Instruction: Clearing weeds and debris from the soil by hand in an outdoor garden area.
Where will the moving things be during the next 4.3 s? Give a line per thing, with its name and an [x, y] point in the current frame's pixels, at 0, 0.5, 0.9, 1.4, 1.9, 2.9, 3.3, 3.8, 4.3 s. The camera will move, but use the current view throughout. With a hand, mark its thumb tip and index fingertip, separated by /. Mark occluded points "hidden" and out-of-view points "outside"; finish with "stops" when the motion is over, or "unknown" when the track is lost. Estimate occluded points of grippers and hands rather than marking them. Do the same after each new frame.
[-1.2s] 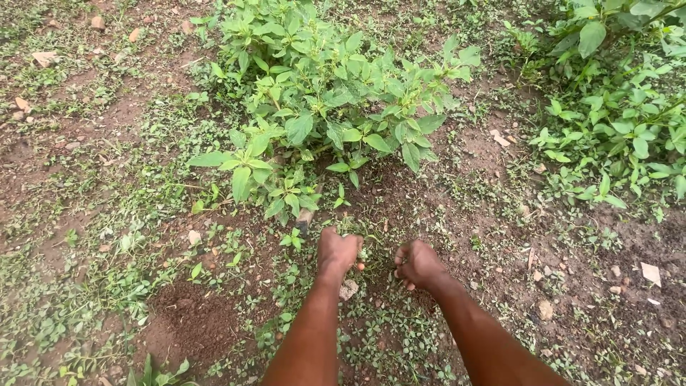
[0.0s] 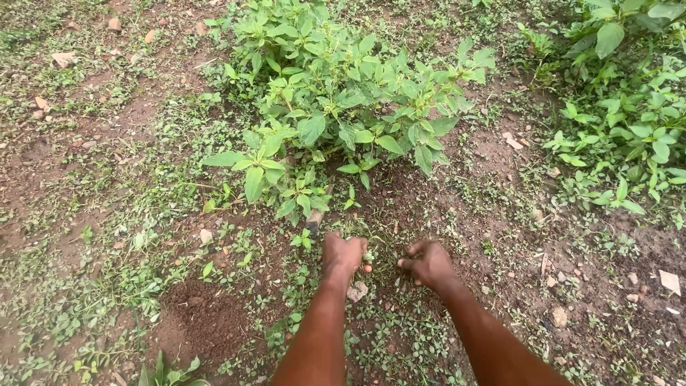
left hand: [361, 251]/[337, 233] [359, 243]/[337, 234] [359, 207]/[372, 214] [365, 217]/[378, 219] [353, 231]/[352, 231] [361, 233]/[353, 234] [357, 232]/[353, 233] [359, 233]/[330, 231] [364, 229]/[338, 224]
right hand: [403, 262]/[407, 261] [406, 227]/[401, 224] [383, 220]/[368, 204] [377, 214]/[364, 176] [385, 277]/[382, 263] [403, 243]/[397, 242] [395, 243]/[388, 247] [390, 235]/[379, 236] [439, 234]/[430, 251]

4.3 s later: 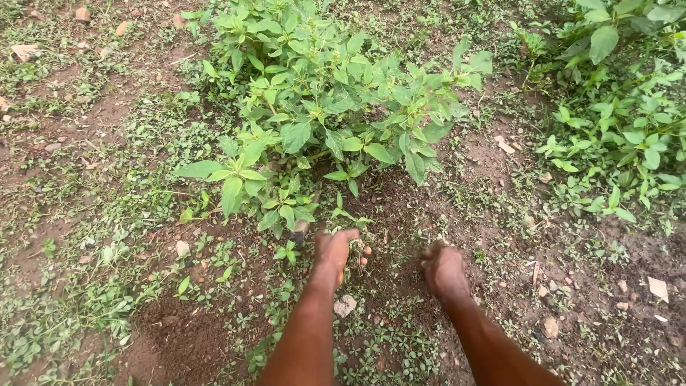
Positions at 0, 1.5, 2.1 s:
right hand: [434, 243]/[424, 259] [421, 225]/[420, 222] [416, 227]/[414, 224]

